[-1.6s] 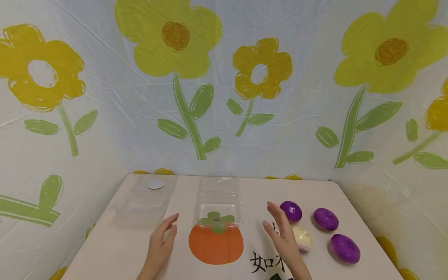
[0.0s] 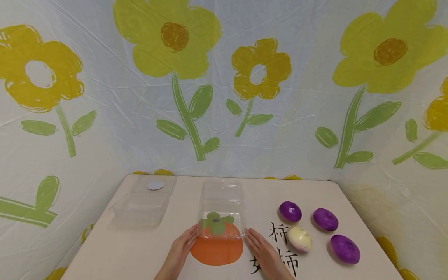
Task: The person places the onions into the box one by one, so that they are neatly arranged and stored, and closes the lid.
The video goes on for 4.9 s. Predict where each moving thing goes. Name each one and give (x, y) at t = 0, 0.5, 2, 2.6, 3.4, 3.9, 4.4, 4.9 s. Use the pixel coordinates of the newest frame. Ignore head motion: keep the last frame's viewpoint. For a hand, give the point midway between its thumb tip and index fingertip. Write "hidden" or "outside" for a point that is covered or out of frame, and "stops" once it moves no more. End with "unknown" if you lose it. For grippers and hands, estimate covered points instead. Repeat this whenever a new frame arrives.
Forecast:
clear plastic clamshell box: (221, 212) (223, 222) stops
peeled white onion: (300, 239) (300, 239) (300, 239) (300, 239) (299, 237) (300, 237) (298, 237) (289, 233)
left hand: (194, 229) (193, 236) (200, 232) (200, 236) (202, 240) stops
right hand: (256, 234) (261, 242) (315, 223) (312, 226) (304, 233) (302, 237) (300, 236) (290, 231)

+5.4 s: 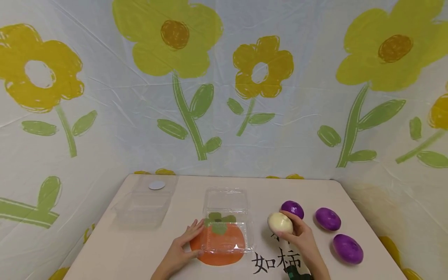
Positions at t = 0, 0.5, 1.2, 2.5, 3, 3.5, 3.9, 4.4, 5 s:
peeled white onion: (280, 224) (262, 214) (230, 217) (217, 228) stops
right hand: (281, 222) (262, 213) (230, 215) (215, 230) (216, 228) (227, 219) (251, 208) (280, 204) (297, 208)

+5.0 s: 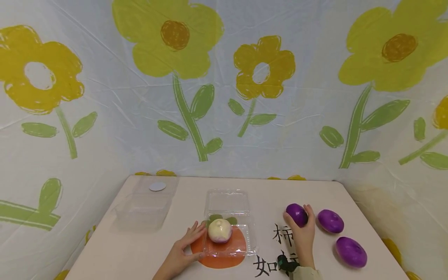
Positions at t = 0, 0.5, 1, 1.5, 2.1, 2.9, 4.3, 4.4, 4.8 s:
purple onion: (296, 215) (295, 214) (294, 214) (293, 205) (279, 202) (254, 225) (243, 237) stops
right hand: (299, 210) (300, 213) (300, 215) (299, 206) (284, 204) (255, 225) (241, 240) (241, 240) (243, 234)

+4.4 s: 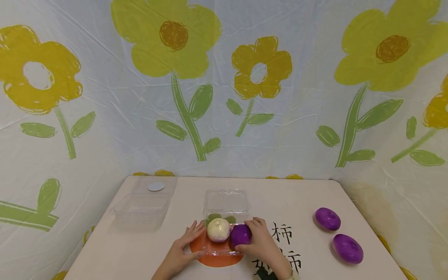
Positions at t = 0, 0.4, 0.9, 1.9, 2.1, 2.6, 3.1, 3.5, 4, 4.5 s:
right hand: (240, 238) (242, 233) (251, 212) (252, 206) (252, 204) (254, 198) (255, 193) (257, 190) (259, 200) (260, 213)

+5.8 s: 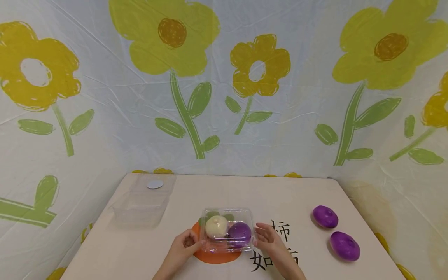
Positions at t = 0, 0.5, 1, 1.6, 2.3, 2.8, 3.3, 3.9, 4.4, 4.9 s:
clear plastic clamshell box: (227, 230) (227, 231) (228, 230) (228, 230) (228, 230) (228, 229) (228, 226) (227, 211) (226, 198) (226, 187)
peeled white onion: (216, 227) (216, 227) (216, 227) (216, 227) (216, 227) (216, 226) (217, 223) (217, 209) (216, 195) (217, 186)
purple onion: (239, 234) (239, 234) (239, 234) (239, 234) (239, 234) (239, 234) (239, 230) (238, 215) (236, 201) (235, 191)
left hand: (202, 244) (203, 250) (205, 251) (205, 251) (205, 252) (205, 252) (207, 248) (208, 229) (208, 213) (209, 202)
right hand: (256, 234) (255, 245) (252, 253) (252, 252) (252, 253) (252, 253) (251, 248) (249, 231) (246, 214) (244, 203)

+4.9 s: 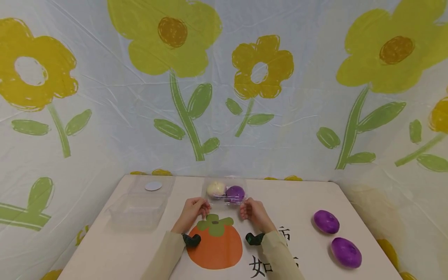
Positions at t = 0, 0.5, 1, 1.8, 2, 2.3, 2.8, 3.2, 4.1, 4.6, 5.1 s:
left hand: (208, 205) (209, 199) (209, 196) (209, 196) (208, 195) (207, 194) (204, 196) (197, 203) (107, 212) (97, 209) (105, 208)
right hand: (244, 206) (243, 200) (246, 198) (244, 197) (244, 197) (244, 197) (247, 197) (250, 191) (177, 212) (166, 211) (158, 213)

